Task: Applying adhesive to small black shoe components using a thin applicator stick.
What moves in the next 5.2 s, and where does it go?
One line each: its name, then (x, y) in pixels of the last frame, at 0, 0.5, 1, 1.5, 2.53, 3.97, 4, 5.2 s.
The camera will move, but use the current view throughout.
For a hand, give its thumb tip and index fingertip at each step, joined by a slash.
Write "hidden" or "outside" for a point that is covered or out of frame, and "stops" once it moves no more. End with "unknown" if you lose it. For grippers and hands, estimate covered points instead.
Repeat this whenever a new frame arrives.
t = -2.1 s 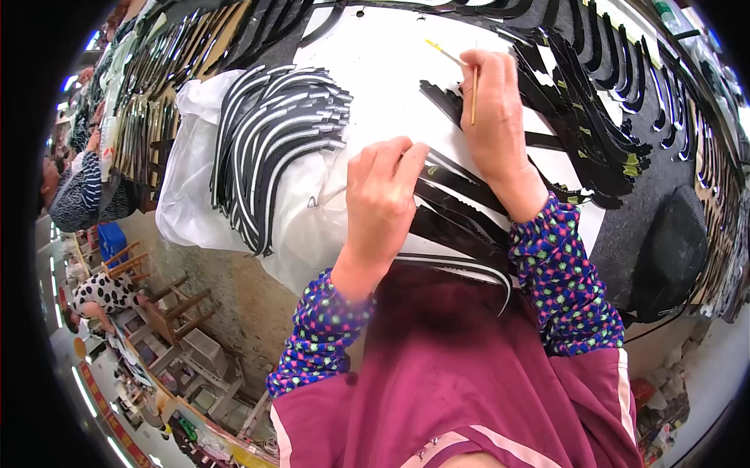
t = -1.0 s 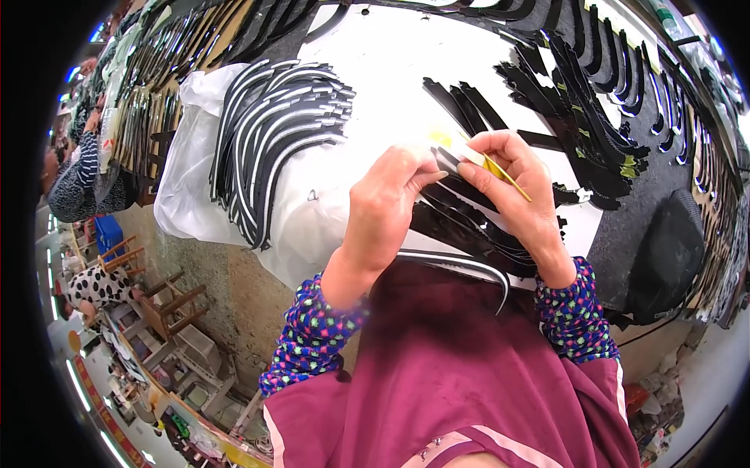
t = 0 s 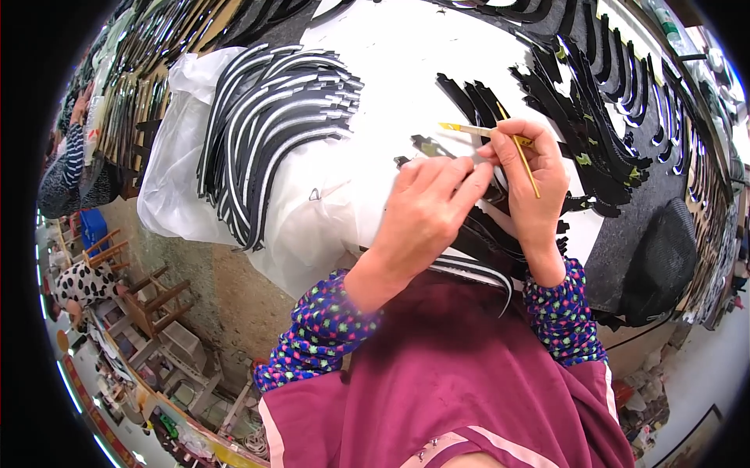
thin yellow applicator stick: (521, 154) (534, 169) (491, 182) (483, 190) (474, 193) (473, 192) (473, 192) (481, 203)
yellow and white template strip: (472, 130) (482, 128) (474, 158) (469, 161) (463, 164) (463, 166) (464, 167) (463, 173)
black shoe strip: (497, 190) (499, 177) (473, 176) (474, 183) (471, 171) (470, 172) (471, 173) (469, 182)
left hand: (465, 196)/(484, 169) (446, 197)/(474, 172) (441, 210)/(464, 180) (437, 201)/(448, 173) (436, 205)/(449, 172) stops
right hand: (493, 135)/(494, 126) (512, 144)/(510, 130) (485, 207)/(483, 185) (486, 215)/(482, 194) (480, 217)/(472, 197) (480, 215)/(473, 196) (479, 216)/(473, 196) (481, 219)/(484, 206)

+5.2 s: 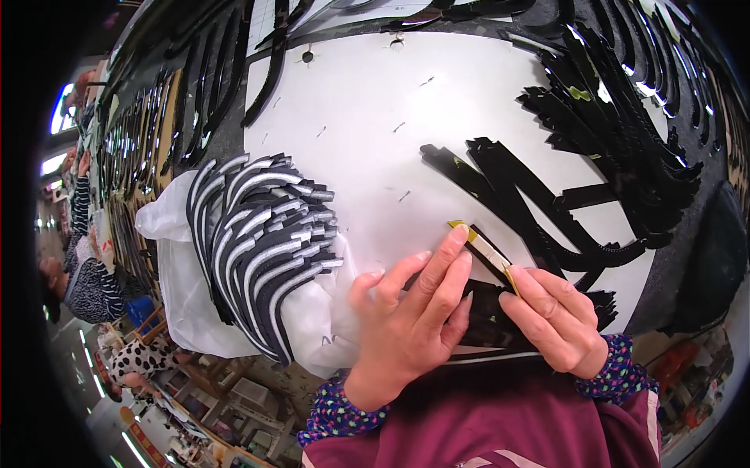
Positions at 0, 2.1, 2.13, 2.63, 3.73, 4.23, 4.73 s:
thin yellow applicator stick: (512, 282) (509, 283) (508, 284) (504, 285) (546, 237) stops
black shoe strip: (496, 252) (499, 253) (498, 254) (497, 255) (496, 271) stops
right hand: (515, 299)/(516, 289) (515, 306)/(513, 291) (514, 306)/(513, 291) (511, 307)/(509, 291) (506, 228)/(494, 226) stops

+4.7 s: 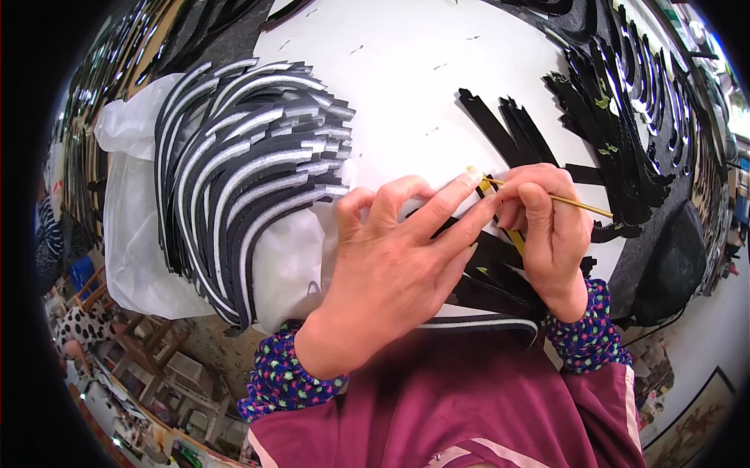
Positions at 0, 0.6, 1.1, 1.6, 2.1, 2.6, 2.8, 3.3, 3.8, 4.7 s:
thin yellow applicator stick: (554, 198) (550, 205) (566, 235) (522, 224) (497, 234) (502, 226) (505, 221) (515, 224) (509, 217) (516, 228)
yellow and white template strip: (497, 207) (495, 207) (501, 215) (491, 184) (447, 200) (463, 191) (464, 185) (471, 184) (466, 178) (470, 190)
black shoe strip: (503, 227) (501, 225) (513, 219) (500, 173) (504, 181) stops
black shoe strip: hidden hidden hidden (465, 226) (459, 218) (461, 209) stops
left hand: (456, 249)/(487, 202) (455, 250)/(484, 205) (451, 249)/(483, 202) (428, 253)/(444, 224) (419, 249)/(450, 214) (416, 266)/(436, 234) (423, 245)/(451, 210) (454, 254)/(464, 231) (454, 240)/(455, 236) (431, 265)/(451, 221)
right hand: (517, 182)/(505, 180) (510, 187)/(501, 184) (519, 206)/(524, 195) (503, 201)/(513, 196) (474, 219)/(475, 198) (479, 206)/(485, 188) (480, 205)/(488, 188) (493, 204)/(496, 188) (490, 197)/(490, 179) (495, 210)/(496, 194)

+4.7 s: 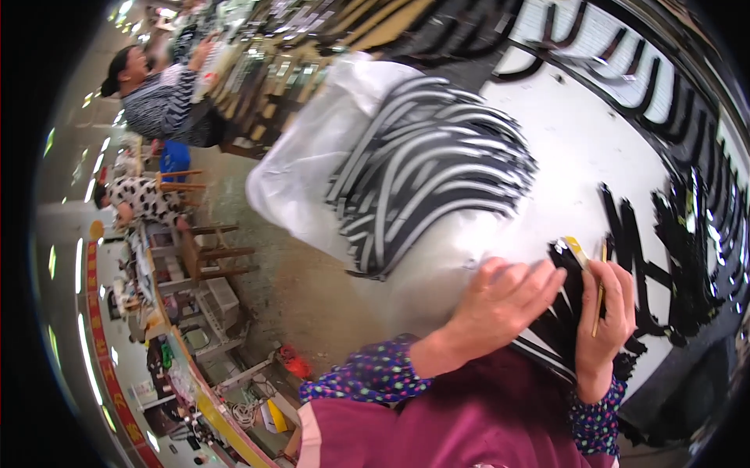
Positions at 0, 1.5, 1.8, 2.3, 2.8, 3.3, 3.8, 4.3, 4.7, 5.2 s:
thin yellow applicator stick: (600, 292) (589, 293) (585, 295) (582, 294) (581, 293) (581, 293) (580, 293) (580, 294) (579, 292) (590, 275)
yellow and white template strip: (580, 254) (569, 258) (562, 262) stops
left hand: (531, 300)/(560, 271) (525, 290)/(543, 277) (522, 289)/(546, 262) (523, 288)/(544, 265) (522, 290)/(544, 265) (522, 290)/(542, 269) (527, 289)/(542, 269) (524, 288)/(541, 271) (523, 287)/(540, 270) (524, 286)/(545, 264)
right hand: (590, 276)/(596, 262) (576, 276)/(586, 262) (573, 281)/(580, 266) (572, 285)/(577, 266) unknown

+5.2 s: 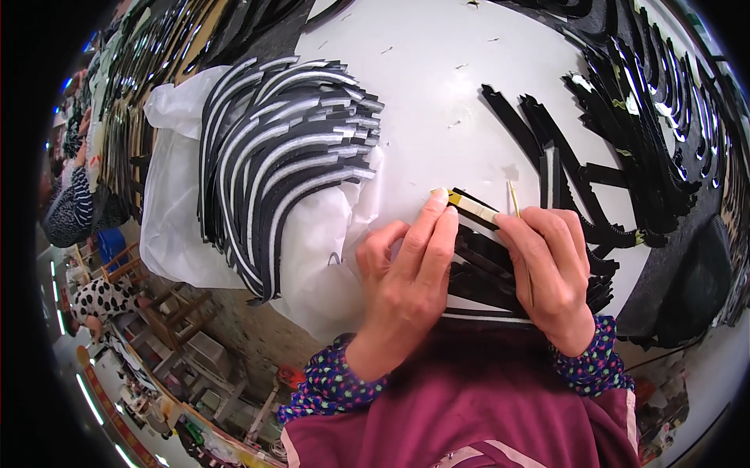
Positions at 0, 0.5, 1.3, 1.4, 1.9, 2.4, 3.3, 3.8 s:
thin yellow applicator stick: (516, 206) (510, 211) (532, 201) (526, 203) (519, 204) (521, 205) (534, 225) (544, 225)
yellow and white template strip: (473, 208) (477, 211) (472, 199) (472, 200) (472, 198) (472, 197) (499, 169) (495, 174)
black shoe strip: (483, 216) (487, 220) (472, 193) (472, 192) (472, 192) (475, 192) (504, 185) (494, 192)
left hand: (439, 244)/(452, 212) (433, 250)/(468, 211) (447, 241)/(471, 210) (450, 241)/(473, 212) (451, 238)/(473, 212) (454, 238)/(471, 219) (449, 235)/(468, 194) (423, 266)/(443, 236)
right hand: (512, 234)/(511, 212) (515, 245)/(508, 221) (487, 196)/(480, 198) (483, 194)/(478, 195) (477, 196)/(474, 191) (475, 198)/(475, 195) (520, 197)/(521, 188) (519, 202)/(526, 193)

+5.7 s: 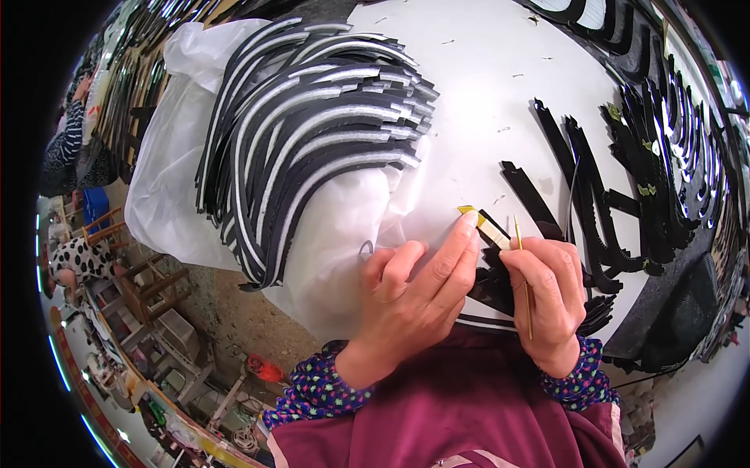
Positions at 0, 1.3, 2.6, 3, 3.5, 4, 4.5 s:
thin yellow applicator stick: (525, 281) (522, 279) (553, 226) (550, 244) (549, 236) (545, 239) (538, 280)
yellow and white template strip: (492, 232) (489, 231) (492, 214) (496, 217) (496, 217) (494, 218) (497, 228)
left hand: (452, 270)/(467, 245) (447, 271)/(468, 242) (447, 265)/(489, 232) (452, 266)/(489, 236) (464, 265)/(483, 236) (454, 266)/(491, 235) (447, 262)/(489, 229)
right hand: (509, 258)/(513, 248) (514, 263)/(514, 246) (514, 215)/(505, 212) (507, 222)/(501, 217) (516, 215)/(507, 212) (509, 218)/(503, 215) (522, 241)/(528, 227)

